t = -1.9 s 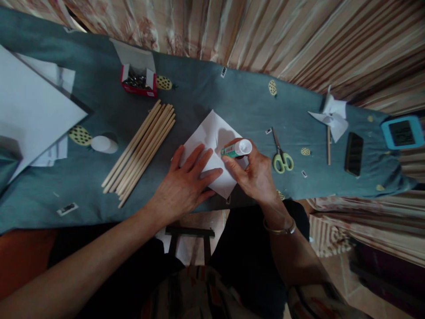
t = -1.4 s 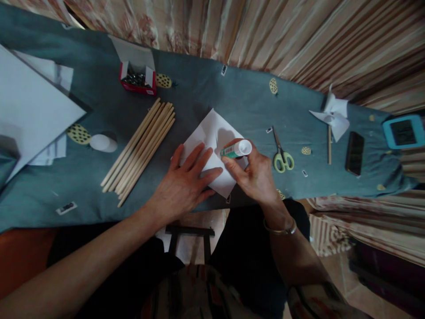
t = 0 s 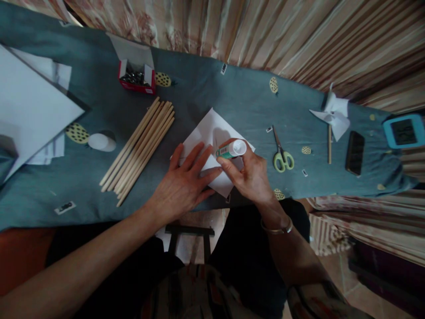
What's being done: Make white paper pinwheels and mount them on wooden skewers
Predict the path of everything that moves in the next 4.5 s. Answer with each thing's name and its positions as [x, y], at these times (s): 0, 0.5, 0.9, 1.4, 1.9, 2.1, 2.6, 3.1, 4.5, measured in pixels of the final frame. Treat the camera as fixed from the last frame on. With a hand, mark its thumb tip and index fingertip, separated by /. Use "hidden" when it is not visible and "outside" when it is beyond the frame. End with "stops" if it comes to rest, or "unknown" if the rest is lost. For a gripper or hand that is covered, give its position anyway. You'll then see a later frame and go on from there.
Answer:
green and white glue tube: [230, 150] [228, 148] [231, 145] [266, 136] [262, 135] [242, 137] [137, 115] [195, 144] [222, 146]
left hand: [211, 187]/[222, 170] [211, 190]/[220, 170] [210, 189]/[222, 169] [210, 190]/[219, 171] [210, 188]/[218, 169] [214, 193]/[218, 173] [210, 194]/[214, 179] [112, 150]/[124, 135] [203, 196]/[210, 177]
right hand: [219, 159]/[221, 148] [216, 156]/[220, 146] [218, 153]/[220, 144] [253, 140]/[255, 133] [263, 134]/[258, 133] [246, 133]/[238, 132] [141, 111]/[155, 111] [202, 138]/[196, 143] [209, 157]/[213, 150]

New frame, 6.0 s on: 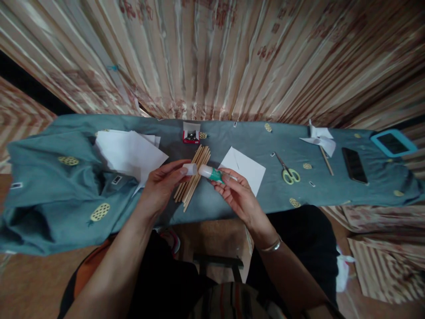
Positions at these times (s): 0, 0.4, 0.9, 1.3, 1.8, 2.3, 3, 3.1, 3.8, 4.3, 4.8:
green and white glue tube: [217, 175] [213, 177] [210, 176] [201, 179] [175, 169] [176, 173] stops
white glue cap: [190, 169] [191, 171] [191, 175] [184, 179] [183, 160] [186, 161] stops
left hand: [190, 168]/[190, 162] [193, 171]/[191, 163] [198, 178]/[194, 167] [195, 183]/[193, 173] [172, 174]/[166, 173] [235, 198]/[237, 189] [239, 191]/[239, 190] [239, 189]/[239, 189] [240, 189]/[245, 186] stops
right hand: [223, 177]/[220, 171] [216, 178]/[216, 172] [207, 179]/[209, 173] [201, 180]/[201, 171] [253, 195]/[251, 185] [265, 188]/[253, 181] [263, 189]/[253, 183] [261, 191]/[253, 183] [248, 181]/[248, 182] [250, 181]/[247, 181] [252, 181]/[246, 177]

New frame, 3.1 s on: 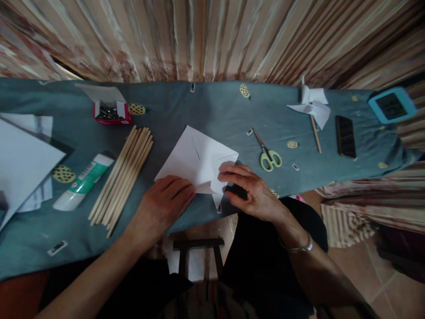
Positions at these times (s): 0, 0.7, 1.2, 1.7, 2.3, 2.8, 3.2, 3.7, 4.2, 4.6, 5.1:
left hand: [193, 195]/[195, 192] [193, 195]/[202, 188] [193, 193]/[199, 186] [193, 191]/[199, 185] [193, 190]/[199, 184] [192, 190]/[198, 184] [195, 191]/[197, 187] [194, 190]/[197, 187] [176, 183]/[185, 176] [200, 208]/[206, 202] [198, 210]/[204, 204]
right hand: [226, 191]/[215, 181] [208, 179]/[207, 182] [210, 179]/[207, 179] [213, 179]/[205, 175] [211, 180]/[195, 169] [210, 181]/[195, 168] [208, 180]/[194, 169] [229, 160]/[222, 140] [229, 167]/[231, 152] [230, 177]/[233, 158] [236, 176]/[228, 170]

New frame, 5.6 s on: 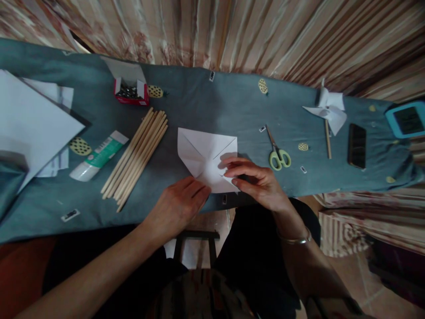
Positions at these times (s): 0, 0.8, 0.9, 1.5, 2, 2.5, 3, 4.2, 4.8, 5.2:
left hand: [206, 195]/[207, 196] [208, 196]/[215, 188] [208, 195]/[214, 187] [208, 195]/[213, 188] [207, 194]/[214, 188] [207, 194]/[213, 189] [208, 195]/[213, 191] [204, 192]/[207, 188] [179, 170]/[197, 159] [209, 192]/[209, 191]
right hand: [232, 182]/[225, 178] [216, 172]/[216, 173] [216, 172]/[216, 173] [216, 171]/[215, 174] [216, 173]/[209, 171] [217, 174]/[204, 167] [213, 177]/[200, 165] [231, 144]/[226, 132] [241, 162]/[236, 156] [237, 165]/[235, 159]

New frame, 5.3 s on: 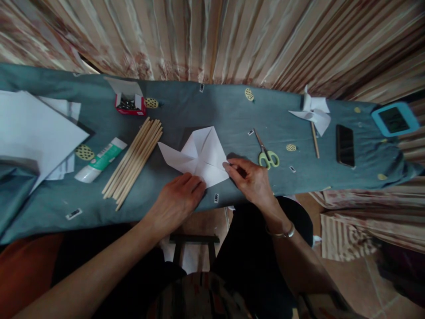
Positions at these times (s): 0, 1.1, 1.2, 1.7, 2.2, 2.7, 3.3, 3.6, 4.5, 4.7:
left hand: [199, 191]/[201, 191] [194, 194]/[199, 193] [194, 194]/[199, 194] [194, 194]/[198, 195] [195, 194]/[198, 194] [190, 193]/[196, 195] [191, 195]/[194, 195] [198, 199]/[207, 189] [197, 197]/[203, 186] [197, 195]/[204, 187]
right hand: [226, 167]/[225, 162] [216, 176]/[204, 170] [215, 176]/[202, 169] [216, 171]/[203, 163] [209, 162]/[201, 163] [231, 163]/[222, 158] [223, 183]/[219, 182] [214, 175]/[209, 175] [204, 168]/[201, 169] [203, 168]/[200, 169]

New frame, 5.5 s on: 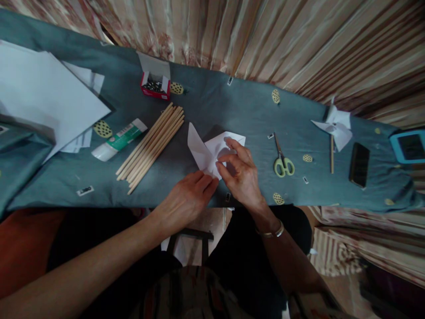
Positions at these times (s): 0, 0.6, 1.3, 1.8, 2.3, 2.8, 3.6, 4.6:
left hand: [209, 189]/[216, 184] [211, 190]/[216, 184] [209, 189]/[214, 185] [207, 188]/[215, 183] [203, 185]/[213, 182] [195, 169]/[206, 165] [213, 192]/[212, 192] [210, 197]/[210, 199]
right hand: [219, 163]/[215, 162] [219, 164]/[212, 163] [220, 175]/[210, 157] [232, 169]/[218, 155] [244, 147]/[241, 136] [250, 161]/[248, 157] [255, 173]/[252, 169] [241, 176]/[239, 178]

